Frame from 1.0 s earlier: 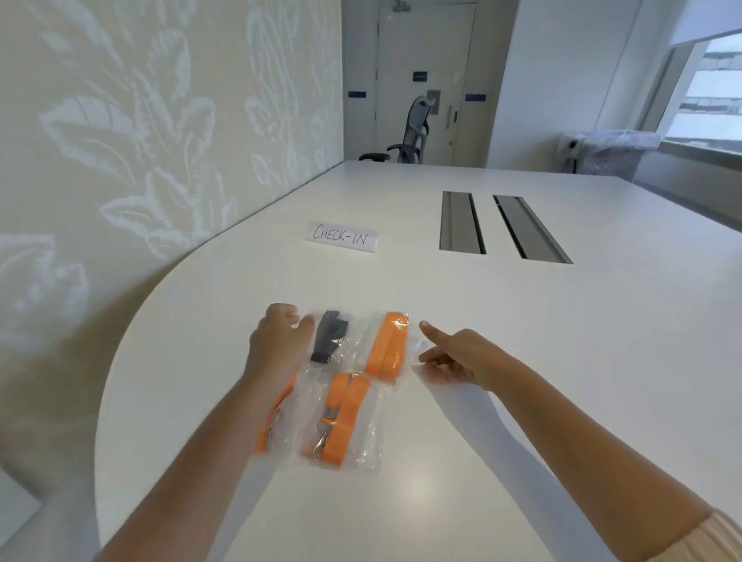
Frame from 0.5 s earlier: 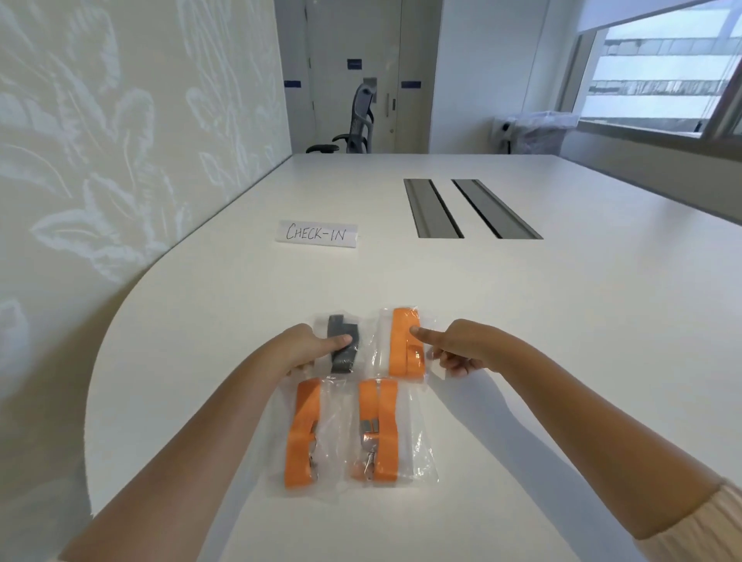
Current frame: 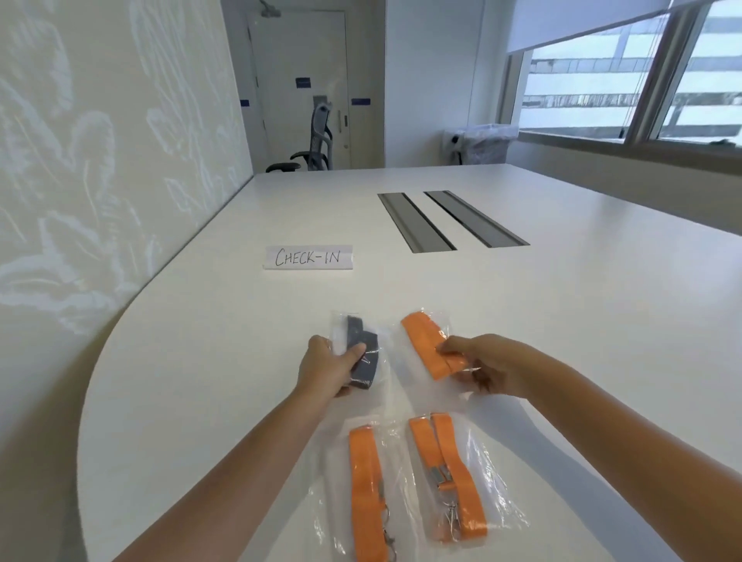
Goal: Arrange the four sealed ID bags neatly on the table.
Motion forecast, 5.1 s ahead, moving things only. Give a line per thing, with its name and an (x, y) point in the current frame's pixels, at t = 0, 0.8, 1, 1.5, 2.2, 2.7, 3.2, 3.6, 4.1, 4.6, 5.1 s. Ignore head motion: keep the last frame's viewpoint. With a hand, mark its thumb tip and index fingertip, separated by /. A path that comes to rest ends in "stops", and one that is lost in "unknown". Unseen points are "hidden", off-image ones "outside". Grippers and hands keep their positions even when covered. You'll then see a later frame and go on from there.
bagged dark grey lanyard: (362, 352) (251, 287) (254, 282) (258, 286) (252, 283) stops
bagged orange lanyard: (434, 345) (301, 282) stops
bagged orange lanyard with metal clip: (370, 496) (370, 496) (370, 496) (370, 496) (370, 496) (370, 496) (370, 496) (370, 496) (375, 487) (345, 418) (342, 323)
bagged orange lanyard with metal clip: (448, 477) (448, 477) (448, 477) (448, 477) (448, 477) (448, 477) (448, 477) (448, 477) (439, 468) (424, 407) (388, 318)
left hand: (358, 339)/(335, 345) (245, 279)/(232, 282) (246, 275)/(235, 276) (249, 274)/(233, 288) (251, 318)/(225, 307) (280, 389)/(277, 367) (325, 478)/(299, 446) (340, 470)/(313, 524) (383, 476)/(313, 485) (319, 390)/(308, 427) (318, 319)/(320, 320)
right hand: (431, 349)/(443, 355) (300, 285)/(309, 291) (295, 280)/(305, 286) (296, 270)/(306, 288) (308, 284)/(312, 300) (428, 350)/(433, 363) (487, 479)/(483, 412) (486, 463)/(508, 485) (448, 470)/(483, 489) (450, 414)/(453, 424) (409, 327)/(404, 335)

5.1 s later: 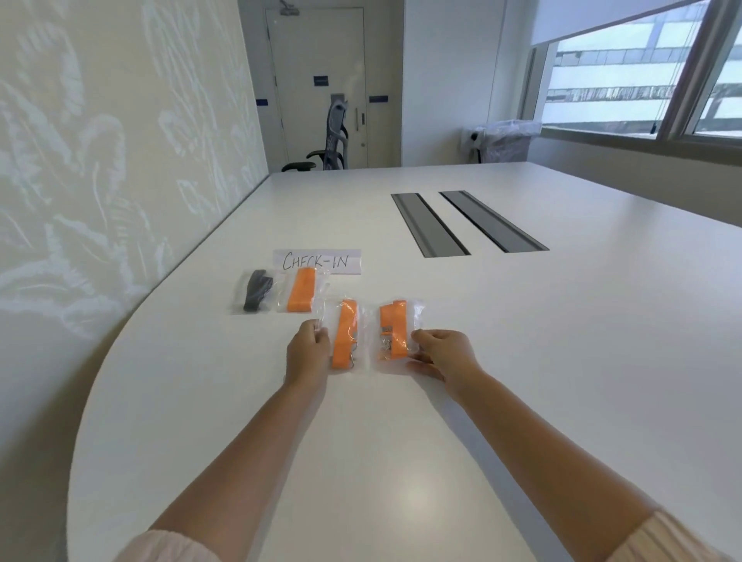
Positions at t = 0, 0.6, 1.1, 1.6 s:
bagged orange lanyard with metal clip: (345, 334) (343, 296) (346, 294) (341, 290)
bagged orange lanyard with metal clip: (394, 329) (376, 294) (377, 297) (371, 290)
left hand: (321, 329)/(323, 329) (320, 286)/(317, 293) (342, 285)/(325, 275) (342, 282)/(312, 276)
right hand: (415, 339)/(410, 348) (390, 292)/(387, 303) (385, 285)/(396, 285) (345, 311)/(360, 279)

